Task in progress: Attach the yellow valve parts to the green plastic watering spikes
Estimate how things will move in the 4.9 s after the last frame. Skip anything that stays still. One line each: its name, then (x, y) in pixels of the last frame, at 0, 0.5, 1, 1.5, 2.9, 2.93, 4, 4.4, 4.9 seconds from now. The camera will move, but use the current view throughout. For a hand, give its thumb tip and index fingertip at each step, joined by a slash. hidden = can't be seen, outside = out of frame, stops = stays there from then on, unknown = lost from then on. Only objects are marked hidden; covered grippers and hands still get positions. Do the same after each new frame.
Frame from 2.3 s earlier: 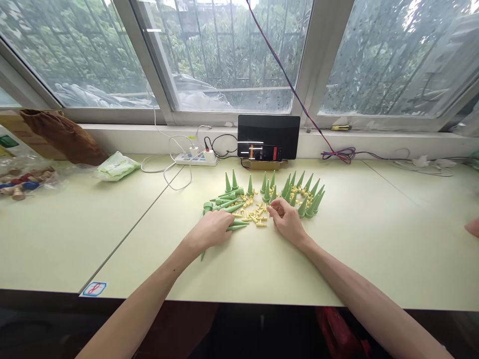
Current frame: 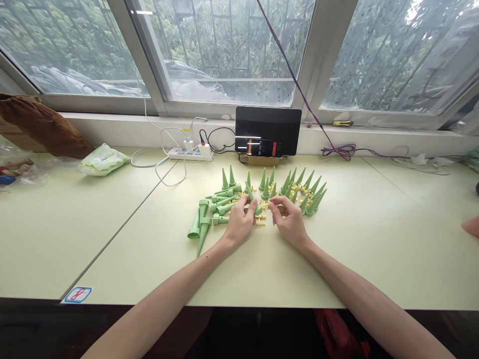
left hand: (260, 200)/(255, 207) (263, 203)/(256, 210) (262, 202)/(256, 210) (262, 203)/(259, 209) (260, 200)/(259, 204) (260, 200)/(259, 204) (262, 205)/(262, 206) (264, 205)/(264, 203) (261, 200)/(260, 206)

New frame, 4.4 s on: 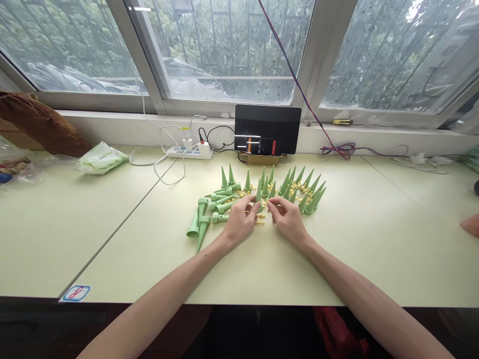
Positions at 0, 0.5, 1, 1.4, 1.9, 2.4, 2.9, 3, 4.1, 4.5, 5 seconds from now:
green plastic watering spike: (259, 197) (255, 196) (257, 197) (259, 197) (262, 201) (260, 195) (259, 198) (260, 199) (262, 199) (262, 210) (257, 210)

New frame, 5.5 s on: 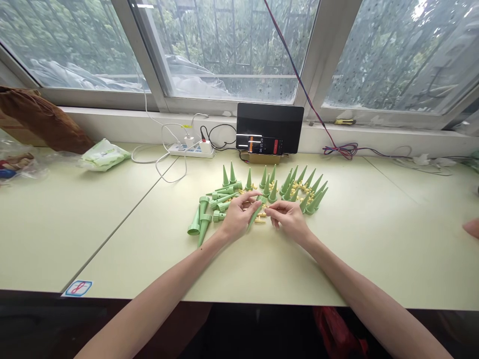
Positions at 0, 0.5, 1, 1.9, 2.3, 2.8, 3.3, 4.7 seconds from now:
green plastic watering spike: (257, 209) (258, 208) (262, 203) (264, 207) (265, 207) (266, 203) (265, 204) (267, 213)
left hand: (264, 202)/(264, 196) (264, 202)/(265, 195) (257, 193)/(255, 208) (262, 198)/(262, 216) (267, 209)/(261, 211) (267, 208)/(264, 207) (269, 214)/(269, 211) (270, 213)/(261, 217)
right hand: (265, 209)/(268, 215) (269, 204)/(269, 209) (272, 201)/(273, 204) (272, 204)/(274, 210) stops

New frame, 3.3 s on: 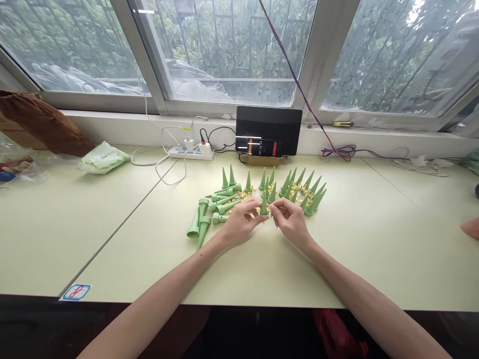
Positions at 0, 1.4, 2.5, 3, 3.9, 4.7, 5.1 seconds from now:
green plastic watering spike: (264, 206) (267, 215) (270, 203) (265, 212) (266, 211) (267, 210) (268, 215)
left hand: (269, 216)/(268, 213) (269, 215)/(261, 219) (266, 208)/(261, 207) (264, 203)/(264, 224) (263, 214)/(270, 214) (266, 207)/(263, 225) (270, 217)/(260, 217)

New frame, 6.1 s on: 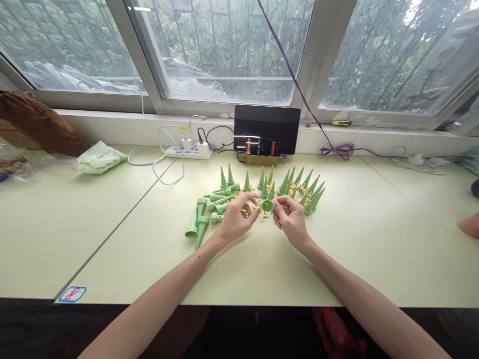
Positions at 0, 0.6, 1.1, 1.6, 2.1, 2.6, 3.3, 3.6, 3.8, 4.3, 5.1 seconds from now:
left hand: (263, 209)/(261, 201) (267, 210)/(262, 222) (266, 217)/(265, 218) (262, 210)/(267, 196) (267, 210)/(261, 221) (266, 215)/(266, 208) (259, 200)/(258, 213) (265, 205)/(263, 222) (268, 211)/(263, 220) (265, 217)/(266, 219) (268, 211)/(260, 222)

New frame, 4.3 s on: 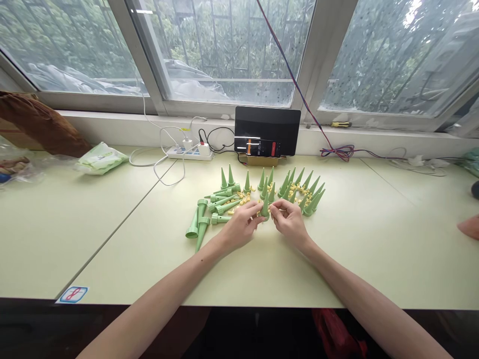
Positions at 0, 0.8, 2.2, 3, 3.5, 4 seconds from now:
green plastic watering spike: (266, 207) (264, 208) (261, 204) (255, 204) (254, 207) (252, 209)
small yellow valve: (269, 208) (268, 209) (263, 213) (260, 210) (258, 213) hidden
left hand: (265, 218)/(266, 220) (268, 212)/(260, 223) (268, 211)/(269, 216) (260, 208)/(256, 204) (257, 209)/(255, 201) (256, 210)/(255, 213)
right hand: (269, 207)/(272, 214) (269, 207)/(270, 214) (262, 216)/(263, 219) (270, 204)/(269, 209) (268, 211)/(265, 210) (267, 213)/(264, 211)

